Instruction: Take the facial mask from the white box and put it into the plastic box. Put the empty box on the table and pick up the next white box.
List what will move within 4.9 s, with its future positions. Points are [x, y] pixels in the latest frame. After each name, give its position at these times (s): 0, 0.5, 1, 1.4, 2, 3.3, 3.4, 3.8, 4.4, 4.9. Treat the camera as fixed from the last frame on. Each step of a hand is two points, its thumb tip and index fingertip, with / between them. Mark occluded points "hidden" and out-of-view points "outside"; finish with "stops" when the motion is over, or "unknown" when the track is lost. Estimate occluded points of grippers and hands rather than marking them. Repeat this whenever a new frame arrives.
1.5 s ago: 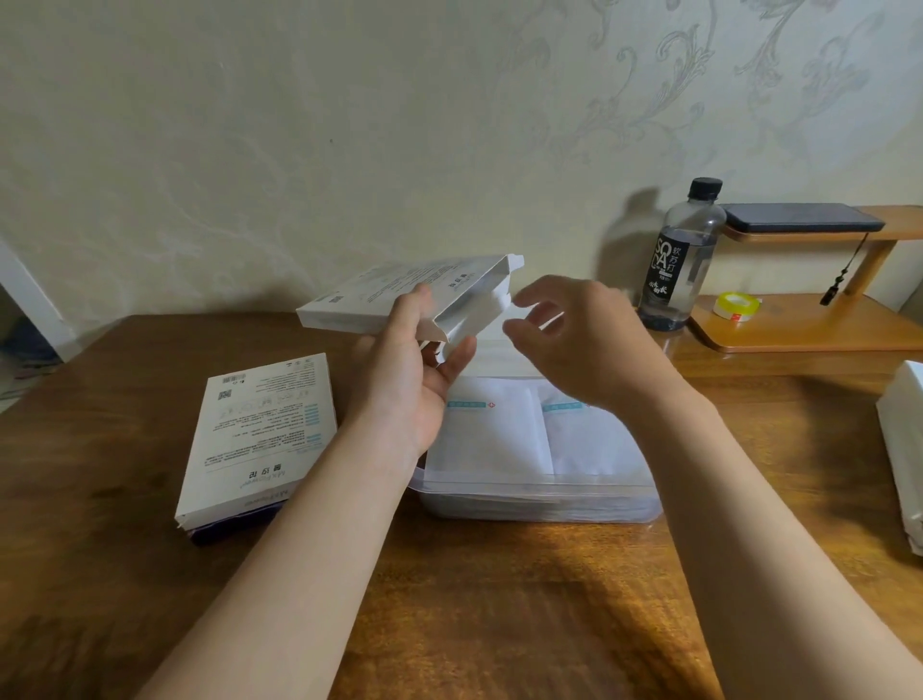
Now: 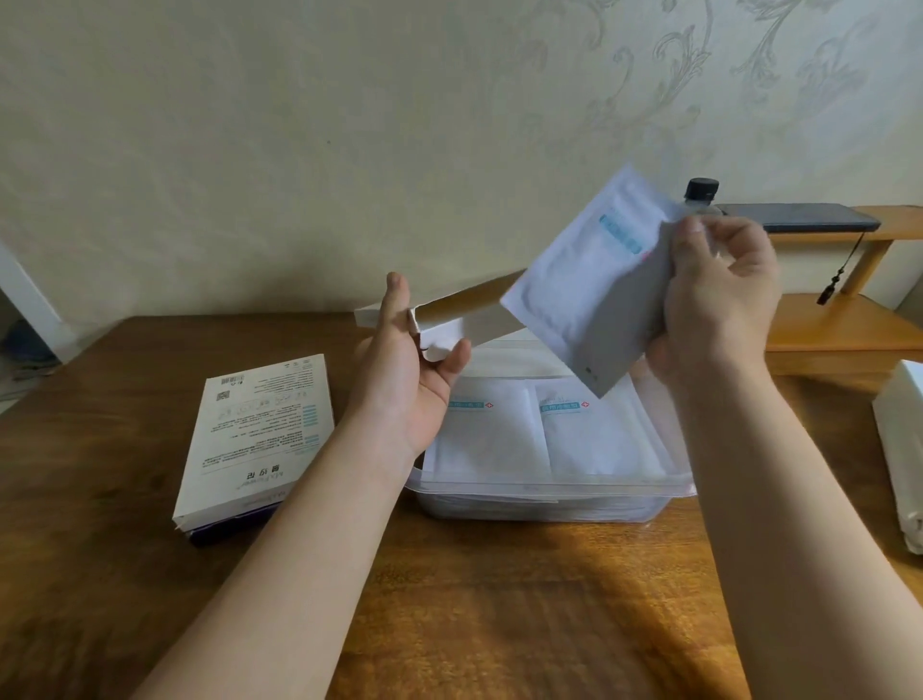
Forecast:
white cardboard mask box: [447, 313] [447, 303] [449, 305] [451, 305] [452, 304] [455, 303] [454, 302] [470, 284] outside outside
white facial mask sachet: [606, 280] [575, 408] [571, 433] [574, 434] [581, 433] [581, 433] [582, 433] [596, 430] stops
left hand: [407, 268]/[436, 294] [401, 271]/[438, 298] [407, 272]/[439, 299] [406, 270]/[438, 297] [410, 272]/[441, 297] [408, 271]/[440, 296] [403, 272]/[439, 296] [382, 263]/[443, 292] [905, 290]/outside outside
right hand: [685, 218]/[688, 230] [571, 336]/[573, 345] [527, 461]/[532, 391] [564, 454]/[574, 413] [554, 489]/[543, 404] [531, 473]/[534, 396] [526, 472]/[535, 400] [545, 381]/[563, 361] outside outside

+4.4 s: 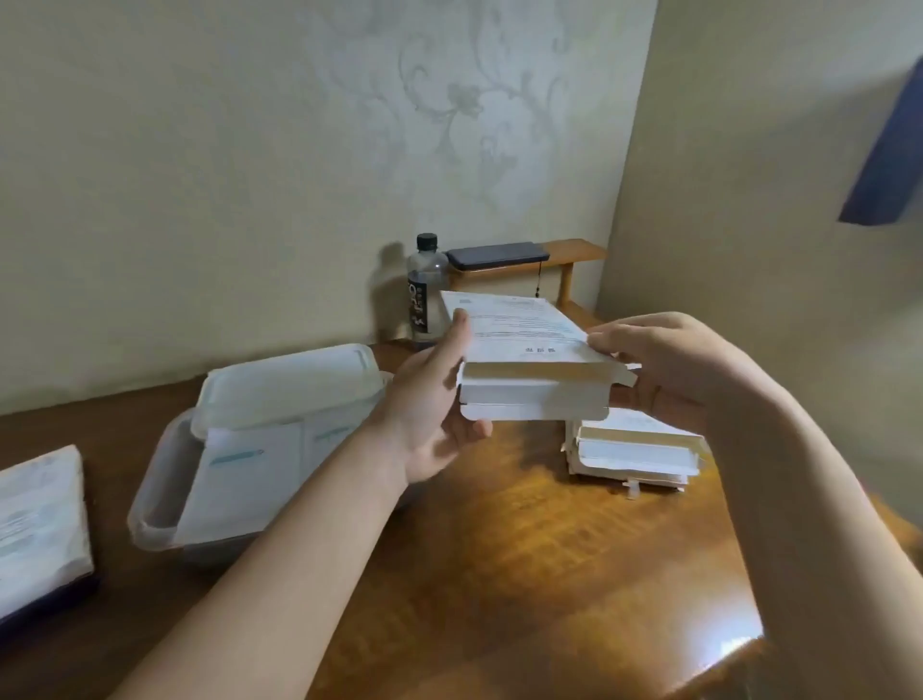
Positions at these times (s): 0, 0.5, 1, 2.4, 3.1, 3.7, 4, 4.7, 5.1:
white cardboard mask box: [526, 346] [585, 367] [575, 383] [626, 361] stops
white cardboard mask box: [39, 531] [39, 531] [39, 531] [39, 531] outside outside [57, 438] [248, 343] [248, 336]
left hand: [468, 312]/[508, 338] [605, 364]/[603, 388] [600, 379]/[600, 397] [195, 386]/[211, 396] outside outside outside [261, 398]/[241, 347] [260, 394]/[240, 338]
right hand: [590, 345]/[581, 352] [708, 382]/[693, 388] [705, 397]/[689, 415] [258, 393]/[260, 412] [4, 557]/[3, 525] [37, 490]/[37, 492] [143, 419]/[117, 424] [271, 373]/[299, 357] [273, 368]/[289, 360]

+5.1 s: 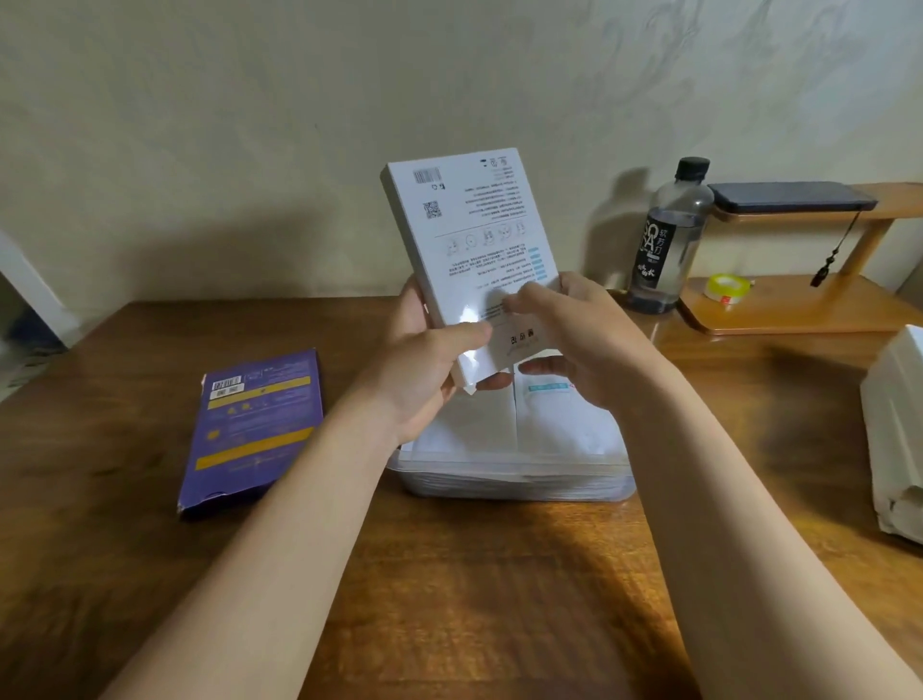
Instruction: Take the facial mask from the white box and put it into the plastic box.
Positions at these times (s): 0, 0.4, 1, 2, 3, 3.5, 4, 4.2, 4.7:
white cardboard mask box: [475, 261] [461, 259] [457, 263] [432, 277] [438, 276] [431, 277] [402, 269] [389, 265] [374, 258]
left hand: [493, 330]/[480, 262] [485, 335]/[467, 264] [481, 335]/[465, 266] [466, 318]/[458, 277] [468, 319]/[462, 277] [464, 315]/[455, 277] [427, 297]/[412, 259] [418, 290]/[403, 254] [404, 284]/[389, 251]
right hand: [506, 302]/[518, 296] [510, 319]/[514, 304] [507, 327]/[505, 300] [494, 310]/[488, 312] [495, 320]/[487, 317] [511, 303]/[501, 310] [517, 293]/[508, 295] [511, 300]/[501, 301] [515, 306]/[502, 308]

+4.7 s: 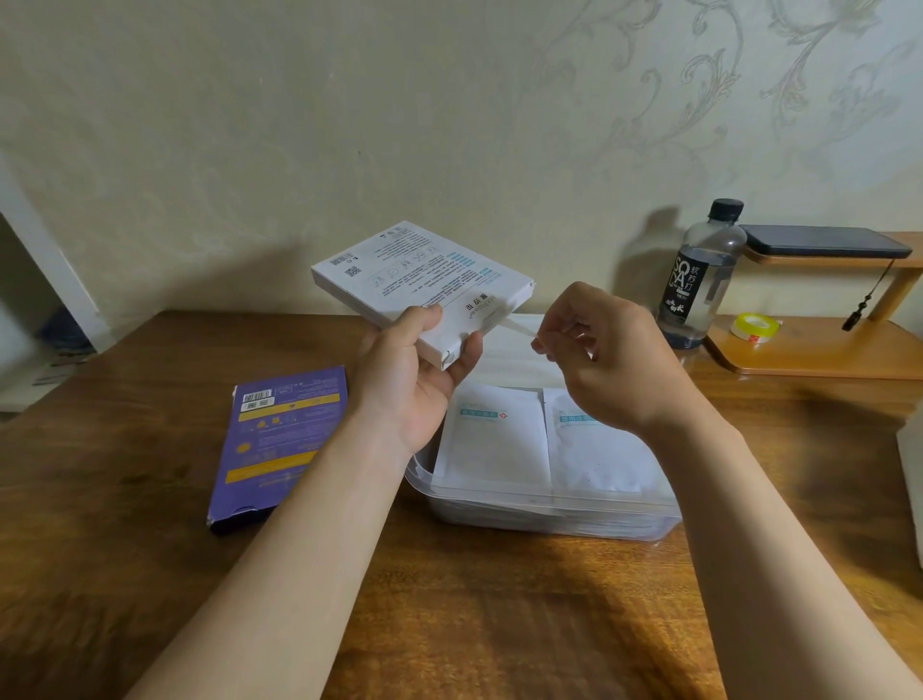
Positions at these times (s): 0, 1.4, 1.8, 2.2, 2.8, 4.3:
white cardboard mask box: [421, 284] [473, 286] [476, 296] [499, 313] [506, 311] [434, 299]
left hand: [446, 310]/[433, 277] [482, 314]/[482, 278] [475, 303]/[485, 294] [473, 304]/[494, 309] [482, 308]/[501, 305] [456, 299]/[461, 292]
right hand: [555, 337]/[543, 339] [568, 334]/[540, 296] [566, 306]/[542, 302] [545, 344]/[557, 295] [604, 284]/[616, 287] [481, 357]/[493, 355]

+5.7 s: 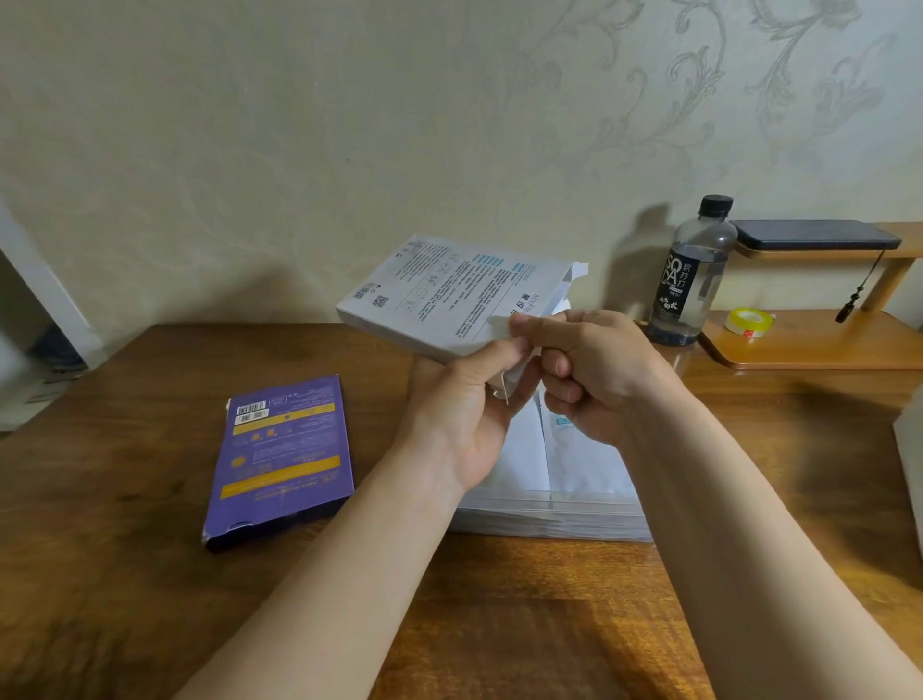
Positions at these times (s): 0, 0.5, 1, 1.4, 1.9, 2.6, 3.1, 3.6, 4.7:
white cardboard mask box: [456, 296] [442, 299] [397, 306] [413, 314] [400, 312] [390, 313] [396, 314] stops
white facial mask sachet: [534, 343] [519, 338] [516, 329] [528, 340] [551, 307] [518, 411] [495, 429] [487, 441] [487, 441]
left hand: [531, 341]/[510, 302] [515, 345]/[491, 303] [472, 341]/[445, 306] [480, 346]/[454, 312] [466, 338]/[443, 310] [449, 328]/[420, 307] [446, 322]/[428, 310] stops
right hand: [511, 322]/[548, 342] [509, 317]/[546, 339] [542, 327]/[544, 336] [560, 346]/[533, 289] [583, 294]/[584, 280] [526, 382]/[535, 346] [513, 422]/[496, 374] [466, 456]/[468, 383] [458, 476]/[456, 400]

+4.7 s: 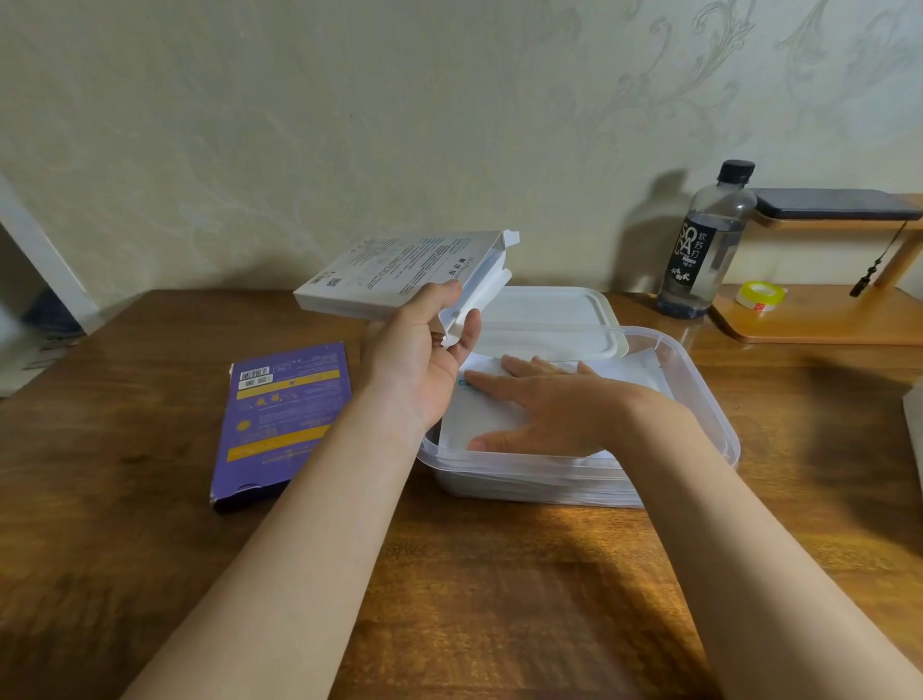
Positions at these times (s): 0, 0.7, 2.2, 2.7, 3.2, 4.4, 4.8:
white cardboard mask box: [407, 276] [436, 277] [492, 301] [495, 299] [496, 305] [457, 289] [464, 296]
white facial mask sachet: hidden hidden hidden hidden [521, 290] [623, 365] [616, 390]
left hand: [464, 288]/[441, 270] [478, 287]/[471, 282] [494, 274]/[493, 287] [485, 268]/[486, 280] [485, 276]/[487, 286] [463, 277]/[462, 289] [466, 279]/[465, 291]
right hand: [467, 442]/[464, 367] [529, 311]/[524, 316] [553, 302]/[550, 301] [558, 289]/[557, 287] [564, 290]/[551, 286] [629, 286]/[632, 283] [642, 341]/[625, 323]

